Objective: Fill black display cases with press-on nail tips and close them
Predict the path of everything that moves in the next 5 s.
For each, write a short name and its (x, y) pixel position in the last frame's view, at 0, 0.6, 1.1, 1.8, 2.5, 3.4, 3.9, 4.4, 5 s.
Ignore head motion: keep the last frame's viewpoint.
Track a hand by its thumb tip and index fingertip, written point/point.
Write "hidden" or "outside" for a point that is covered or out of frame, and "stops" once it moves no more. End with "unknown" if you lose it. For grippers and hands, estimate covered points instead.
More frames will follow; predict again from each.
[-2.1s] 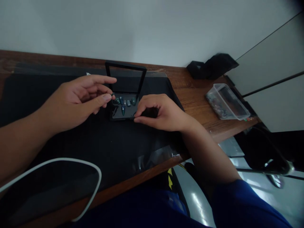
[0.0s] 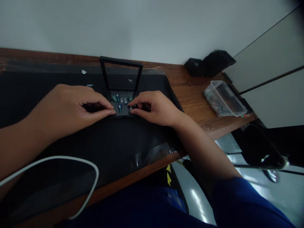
gray-blue press-on nail tip: (131, 109) (129, 109) (126, 111) (122, 109) hidden (122, 109) stops
teal press-on nail tip: hidden (115, 110) (116, 112) (115, 108) hidden (110, 104) (112, 106) (113, 106) hidden
left hand: (113, 108)/(111, 111) (114, 108)/(113, 111) (115, 107)/(110, 110) (114, 109)/(109, 110) (113, 108)/(115, 107) (108, 106)/(108, 99) (111, 103)/(110, 99) (110, 102)/(111, 98) (114, 104)/(119, 95)
right hand: (132, 110)/(128, 107) (132, 110)/(124, 108) (128, 110)/(122, 108) (124, 108)/(118, 103) (125, 108)/(117, 104) (217, 107)/(216, 105) (232, 95)/(231, 98) (226, 97)/(232, 101) (138, 102)/(148, 104)

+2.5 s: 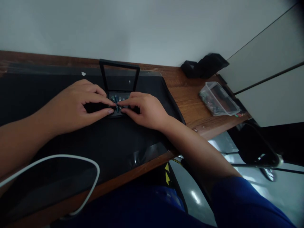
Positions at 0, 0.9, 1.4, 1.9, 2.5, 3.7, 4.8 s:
pink glitter press-on nail tip: hidden hidden hidden hidden (143, 97) (126, 106) (129, 109)
left hand: (112, 108)/(114, 107) (107, 106)/(107, 100) (110, 103)/(110, 100) (109, 102)/(110, 99) (113, 104)/(118, 95) (126, 106)/(126, 102) (122, 107)/(123, 111)
right hand: (124, 108)/(116, 104) (213, 107)/(212, 105) (226, 95)/(226, 98) (221, 98)/(226, 101) (136, 101)/(146, 104) (151, 79)/(154, 86) (131, 109)/(131, 110)

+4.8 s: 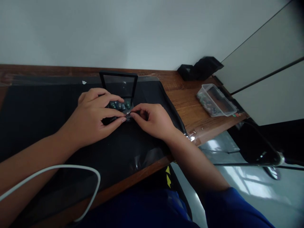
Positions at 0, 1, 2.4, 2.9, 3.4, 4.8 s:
left hand: (121, 114)/(123, 117) (115, 109)/(115, 111) (101, 97)/(106, 107) (91, 90)/(108, 104) (95, 93)/(107, 103) (108, 108)/(113, 111)
right hand: (130, 115)/(130, 115) (126, 117)/(123, 113) (207, 83)/(207, 87) (204, 103)/(209, 101) (218, 101)/(228, 100) (129, 112)/(131, 106)

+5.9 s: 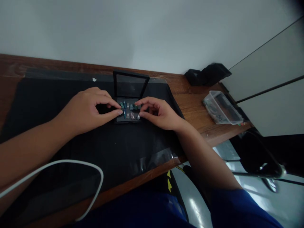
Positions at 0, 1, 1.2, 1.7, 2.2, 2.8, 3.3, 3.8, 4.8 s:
black display case with clear window: (130, 99) (130, 99) (130, 99) (130, 99) (130, 99) (130, 99) (129, 100) (128, 105) (126, 110)
left hand: (120, 110)/(119, 111) (122, 115)/(120, 112) (122, 115)/(120, 113) (124, 116)/(121, 113) (123, 118)/(120, 114) (123, 115)/(120, 112) (115, 99)/(105, 91) (123, 110)/(115, 87) (131, 117)/(126, 94)
right hand: (137, 115)/(134, 107) (137, 120)/(136, 107) (137, 119)/(134, 107) (139, 118)/(135, 108) (139, 118)/(134, 110) (157, 92)/(158, 89) (142, 90)/(145, 77) (141, 97)/(140, 93) (141, 109)/(140, 106)

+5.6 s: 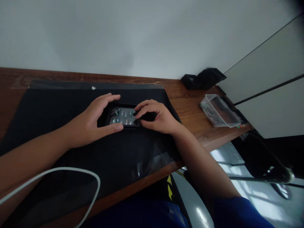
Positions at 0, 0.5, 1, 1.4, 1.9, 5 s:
left hand: (121, 124)/(120, 98) (125, 131)/(122, 101) (125, 132)/(120, 103) (127, 134)/(127, 108) (127, 127)/(128, 100) (126, 132)/(116, 96)
right hand: (139, 121)/(136, 120) (132, 131)/(129, 108) (131, 136)/(127, 108) (131, 133)/(128, 101) (130, 130)/(131, 116) unknown

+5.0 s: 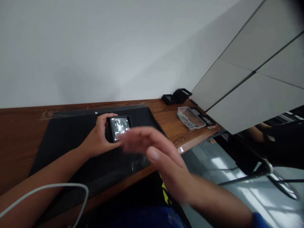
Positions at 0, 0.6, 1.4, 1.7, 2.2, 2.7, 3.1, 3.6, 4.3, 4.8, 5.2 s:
black display case with clear window: (121, 129) (124, 135) (223, 117) (218, 117) (210, 120) stops
black display case with clear window: (168, 98) (168, 98) (168, 98) (168, 98) (168, 98) (168, 98) (168, 98) (161, 103) (137, 121) (115, 130) (111, 135)
left hand: (122, 140)/(114, 116) (123, 147)/(122, 120) (120, 134)/(117, 121) (115, 134)/(113, 120) (114, 138)/(114, 123) (118, 138)/(116, 124) (119, 138)/(117, 125) (120, 139)/(120, 126) (124, 141)/(118, 115) (125, 141)/(119, 121) unknown

